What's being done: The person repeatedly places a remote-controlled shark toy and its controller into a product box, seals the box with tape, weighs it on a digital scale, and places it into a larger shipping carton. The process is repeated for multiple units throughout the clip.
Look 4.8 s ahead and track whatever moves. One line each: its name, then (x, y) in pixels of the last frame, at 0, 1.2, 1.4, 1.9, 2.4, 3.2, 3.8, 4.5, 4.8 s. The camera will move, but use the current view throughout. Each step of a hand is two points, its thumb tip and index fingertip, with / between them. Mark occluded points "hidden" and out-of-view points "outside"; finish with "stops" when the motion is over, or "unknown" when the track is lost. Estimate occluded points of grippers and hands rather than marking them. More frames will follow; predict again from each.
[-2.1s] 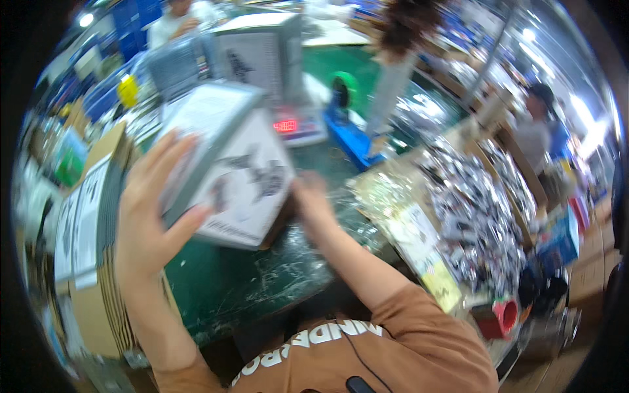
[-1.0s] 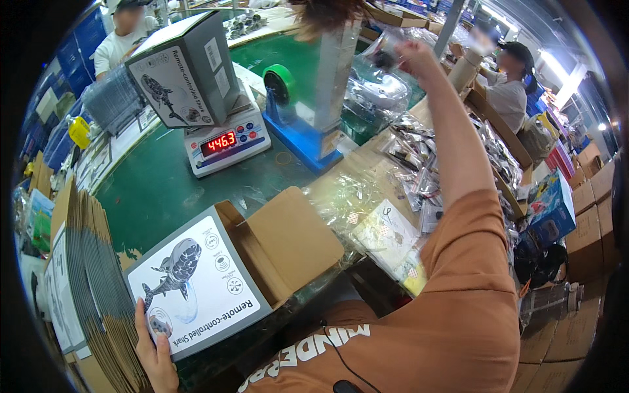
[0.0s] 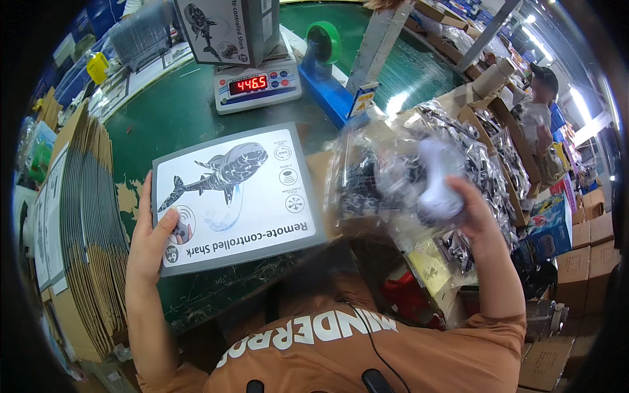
grey and white shark toy box: (236, 199) (238, 194) (198, 195) (218, 131) (216, 136) (205, 153) (211, 144) (202, 149) (198, 149)
clear blister tray with shark toy and controller: (398, 179) (342, 173) (311, 155) (195, 96) (217, 119) hidden hidden hidden hidden
piece of clear tape: hidden hidden hidden hidden hidden hidden hidden (328, 101) (258, 131)
left hand: (173, 208)/(158, 174) (172, 197)/(158, 164) (158, 220)/(129, 192) (110, 158)/(117, 134) (146, 123)/(143, 94) (186, 195)/(186, 79) (201, 179)/(226, 119) (221, 171)/(216, 79) (223, 180)/(236, 95)
right hand: (458, 169)/(445, 171) (364, 143)/(345, 160) (238, 158)/(247, 134) (273, 16)/(270, 7) (252, 70)/(242, 51) (242, 156)/(202, 70) (361, 69)/(359, 86) (307, 101)/(316, 34) (239, 118)/(260, 92)

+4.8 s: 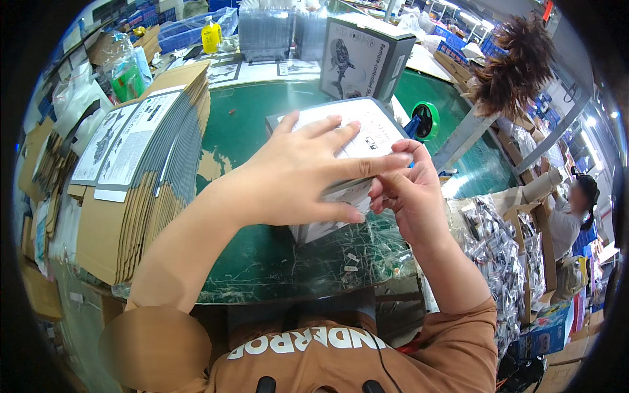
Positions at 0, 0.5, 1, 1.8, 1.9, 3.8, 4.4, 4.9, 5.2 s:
grey and white shark toy box: (339, 167) (334, 153) (347, 153) (345, 161) (345, 162) hidden (223, 360) (215, 361) (219, 356)
piece of clear tape: (385, 177) (369, 226) (438, 152) (388, 161) (388, 162) hidden hidden hidden hidden
left hand: (347, 199)/(393, 149) (347, 179)/(382, 127) (398, 144)/(378, 132) (362, 132)/(360, 99) (363, 134)/(363, 103) unknown
right hand: (383, 163)/(392, 149) (355, 222)/(374, 211) (458, 163)/(465, 142) (380, 160)/(404, 160) (380, 162)/(405, 163) (434, 65)/(432, 64) (324, 218)/(322, 194) (344, 198)/(348, 173) (344, 201)/(349, 178)

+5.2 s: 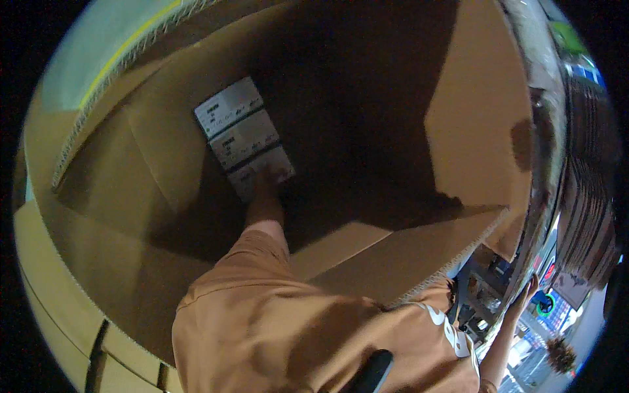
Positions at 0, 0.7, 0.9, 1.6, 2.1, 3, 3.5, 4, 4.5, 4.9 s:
grey and white shark toy box: (261, 173) (480, 384) hidden hidden hidden hidden hidden hidden hidden hidden
grey and white shark toy box: hidden hidden (606, 156) (547, 236) (507, 247) (546, 283) (554, 296) (554, 299) (558, 300) (559, 301)
right hand: (529, 283)/(534, 275) (601, 212)/(585, 204) (602, 219)/(595, 205) (563, 276)/(559, 265) (543, 292)/(532, 270) (567, 312)/(569, 291) (564, 322)/(567, 307) (560, 324)/(572, 307) (561, 323)/(575, 306) (561, 325)/(576, 309)

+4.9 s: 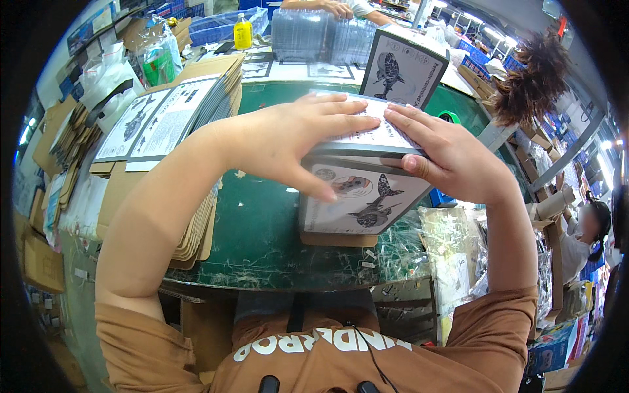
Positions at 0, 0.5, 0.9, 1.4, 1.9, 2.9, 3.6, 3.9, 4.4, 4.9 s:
grey and white shark toy box: (366, 165) (363, 169) (378, 165) (376, 162) (362, 153) (337, 154) (369, 222) (369, 206) (369, 206) (317, 210)
clear blister tray with shark toy and controller: hidden hidden hidden hidden hidden hidden (512, 188) (512, 188) (512, 188) (498, 172)
small clear accessory bag: hidden hidden hidden hidden hidden hidden hidden (487, 258) (534, 153) hidden
left hand: (328, 188)/(375, 121) (331, 186)/(376, 126) (354, 170)/(390, 134) (355, 169)/(386, 135) (360, 174)/(396, 114) (315, 152)/(333, 95) (356, 233)/(372, 197) (439, 266)/(448, 247) (488, 221)/(499, 186) (278, 201)/(264, 172)
right hand: (402, 166)/(392, 110) (432, 188)/(393, 113) (474, 163)/(469, 175) (466, 199)/(461, 205) (405, 142)/(409, 120) (394, 182)/(385, 181) (512, 224)/(518, 233) (490, 260)/(497, 256) (541, 152)/(543, 150) (502, 168)/(495, 182)

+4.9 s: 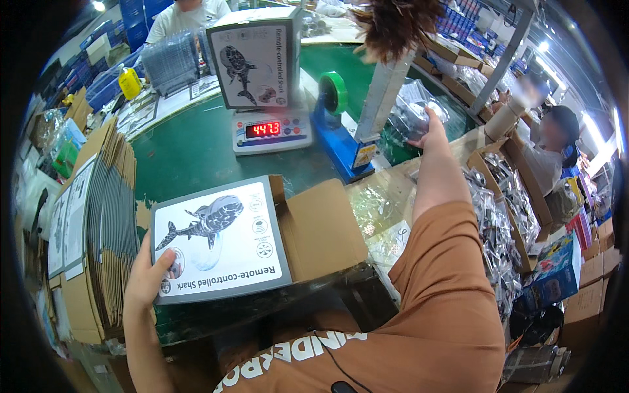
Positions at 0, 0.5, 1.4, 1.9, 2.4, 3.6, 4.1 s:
grey and white shark toy box: (221, 241) (250, 231) (213, 212) (225, 201) (207, 209) (209, 231) (202, 248)
clear blister tray with shark toy and controller: (415, 113) (432, 176) (204, 189) (223, 184) hidden hidden hidden
left hand: (173, 254)/(160, 227) (196, 230)/(187, 206) (226, 306)/(225, 284) (163, 170)/(167, 134) (140, 203)/(160, 177) (188, 246)/(208, 162) (188, 283)/(208, 169)
right hand: (424, 105)/(424, 122) (497, 182)/(481, 181) (247, 215)/(212, 137) (289, 116)/(260, 115) (303, 143)/(274, 145) (274, 232)/(237, 137) (270, 223)/(235, 141)

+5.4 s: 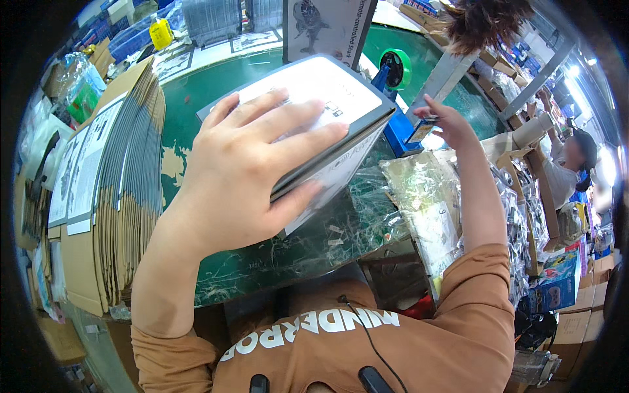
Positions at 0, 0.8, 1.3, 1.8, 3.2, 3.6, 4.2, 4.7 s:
grey and white shark toy box: (305, 138) (293, 138) (295, 139) (316, 139) hidden (219, 370) (244, 352) (262, 341)
left hand: (295, 178)/(338, 129) (307, 188)/(323, 94) (309, 190)/(343, 124) (219, 85)/(258, 78) unknown
right hand: (426, 99)/(420, 112) (361, 145)/(364, 95) (355, 148)/(382, 135) (390, 168)/(379, 97) (394, 26)/(396, 9) (325, 115)/(318, 88) (321, 239)/(305, 206) (270, 272)/(250, 231)

